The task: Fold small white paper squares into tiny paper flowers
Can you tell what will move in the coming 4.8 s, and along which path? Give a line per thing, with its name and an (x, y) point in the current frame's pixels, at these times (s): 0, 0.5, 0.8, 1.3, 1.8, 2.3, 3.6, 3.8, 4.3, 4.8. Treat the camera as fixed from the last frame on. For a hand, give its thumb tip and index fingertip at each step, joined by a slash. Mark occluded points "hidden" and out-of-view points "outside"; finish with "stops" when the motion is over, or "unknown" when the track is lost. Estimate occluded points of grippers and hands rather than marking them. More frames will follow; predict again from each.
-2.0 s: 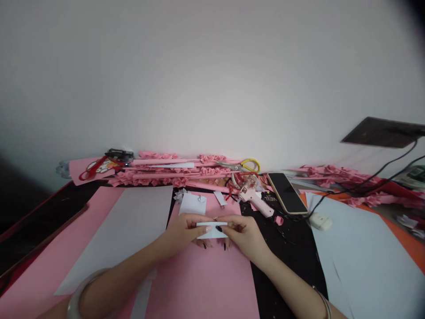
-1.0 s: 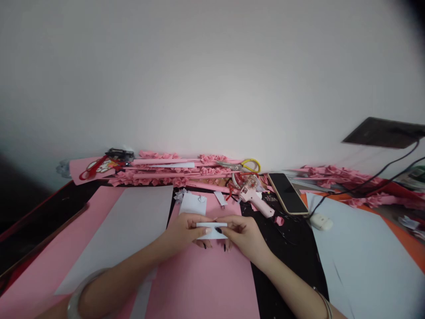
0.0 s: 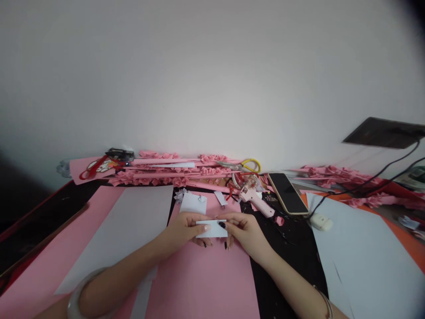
small white paper square: (212, 229) (213, 231) (213, 234) (213, 234) (214, 234) (214, 234) (213, 234) (213, 234) (217, 243) (217, 240)
left hand: (213, 226)/(218, 223) (213, 230)/(218, 218) (212, 232)/(218, 219) (213, 232)/(222, 224) (212, 233)/(223, 225) (213, 232)/(223, 225) (213, 232)/(221, 223) (213, 233)/(218, 219) (212, 242)/(221, 219) (214, 237)/(220, 218)
right hand: (221, 224)/(215, 220) (219, 227)/(218, 221) (218, 228)/(219, 230) (218, 227)/(219, 230) (218, 226)/(219, 229) (218, 227)/(219, 229) (218, 227)/(219, 229) (219, 228)/(218, 230) (216, 232)/(226, 243) (222, 222)/(240, 236)

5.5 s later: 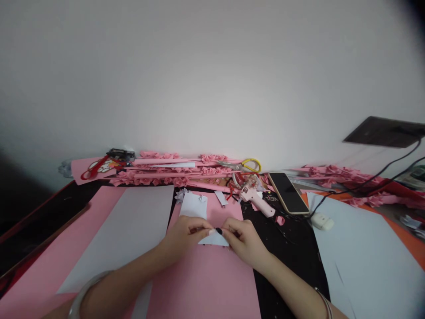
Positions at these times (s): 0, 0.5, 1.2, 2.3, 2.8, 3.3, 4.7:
small white paper square: (214, 237) (217, 233) (214, 224) stops
left hand: (213, 230)/(214, 238) (214, 226)/(220, 233) (209, 216)/(212, 228) (204, 223)/(215, 220) (208, 224)/(213, 222) (207, 224)/(213, 223) (212, 224)/(211, 214)
right hand: (221, 229)/(227, 243) (223, 220)/(229, 232) (225, 217)/(232, 222) (226, 216)/(234, 223) (225, 219)/(233, 224) (226, 219)/(233, 223) (223, 224)/(231, 232)

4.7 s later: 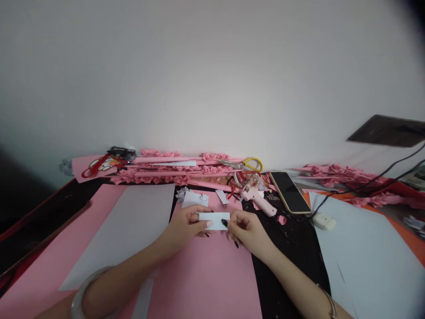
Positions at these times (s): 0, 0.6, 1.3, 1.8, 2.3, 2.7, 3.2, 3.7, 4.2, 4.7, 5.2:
small white paper square: (214, 222) (217, 238) (219, 234) (217, 229) (214, 232) (212, 236) (219, 228) (220, 228) (215, 216) stops
left hand: (213, 222)/(212, 212) (212, 237)/(213, 238) (216, 233)/(214, 232) (214, 229)/(213, 228) (211, 226)/(214, 231) (211, 227)/(211, 235) (209, 220)/(208, 218) (215, 238)/(222, 221) (210, 226)/(217, 211) (208, 228)/(216, 213) (209, 226)/(215, 209)
right hand: (224, 222)/(232, 230) (220, 231)/(223, 240) (222, 222)/(241, 233) (221, 222)/(226, 231) (220, 227)/(223, 238) (219, 231)/(222, 242) (223, 221)/(229, 232) (226, 218)/(230, 231) (223, 227)/(221, 223) (222, 230)/(219, 222) (224, 224)/(220, 224)

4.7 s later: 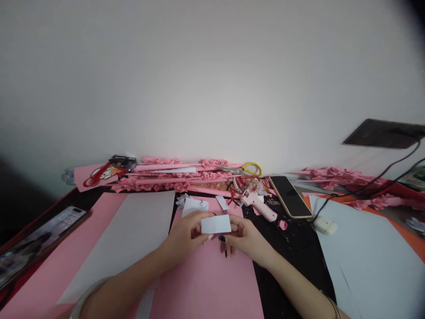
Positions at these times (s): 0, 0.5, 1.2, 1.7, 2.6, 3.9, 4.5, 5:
small white paper square: (216, 224) (215, 222) (214, 220) (213, 219) (212, 230) (217, 230) (220, 238) (225, 236)
left hand: (208, 235)/(216, 219) (210, 233)/(215, 216) (208, 233)/(213, 216) (208, 232)/(212, 214) (210, 239)/(218, 220) (213, 226)/(218, 224) (211, 233)/(216, 232) (210, 237)/(213, 235)
right hand: (222, 237)/(219, 229) (223, 230)/(220, 231) (225, 224)/(221, 230) (228, 224)/(219, 225) (223, 229)/(221, 225) (229, 224)/(225, 228) (238, 235)/(224, 229) (243, 228)/(233, 226)

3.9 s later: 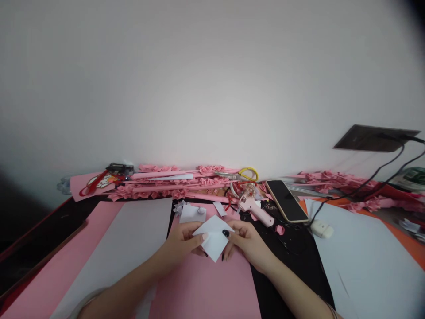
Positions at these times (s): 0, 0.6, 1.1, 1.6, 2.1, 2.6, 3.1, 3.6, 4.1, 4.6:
small white paper square: (214, 237) (217, 246) (221, 243) (221, 237) (217, 241) (212, 236) (216, 232) (215, 236) (215, 238) (216, 222)
left hand: (209, 233)/(215, 231) (208, 241)/(213, 240) (207, 245)/(209, 243) (209, 241)/(210, 229) (214, 250)/(217, 247) (205, 229)/(207, 240) (211, 235)/(212, 234) (206, 232)/(211, 233) (203, 236)/(212, 230) (198, 226)/(204, 219)
right hand: (225, 231)/(221, 235) (234, 242)/(220, 236) (239, 235)/(229, 233) (240, 229)/(235, 227) (228, 236)/(222, 229) (218, 246)/(213, 230) (224, 229)/(222, 231) (227, 230)/(221, 231) (235, 235)/(223, 231) (237, 227)/(228, 220)

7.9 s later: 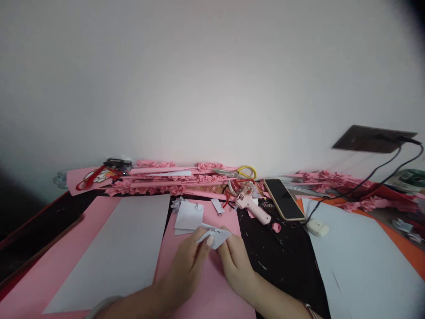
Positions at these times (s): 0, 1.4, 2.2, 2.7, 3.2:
small white paper square: (214, 236) (211, 231) (209, 222) (208, 223) (211, 228)
left hand: (210, 238)/(209, 252) (210, 226)/(208, 238) (210, 226)/(206, 214) (208, 225)/(208, 238) (207, 230)/(209, 219)
right hand: (218, 237)/(214, 252) (220, 227)/(221, 244) (219, 226)/(221, 242) (219, 225)/(222, 240) (215, 227)/(219, 239)

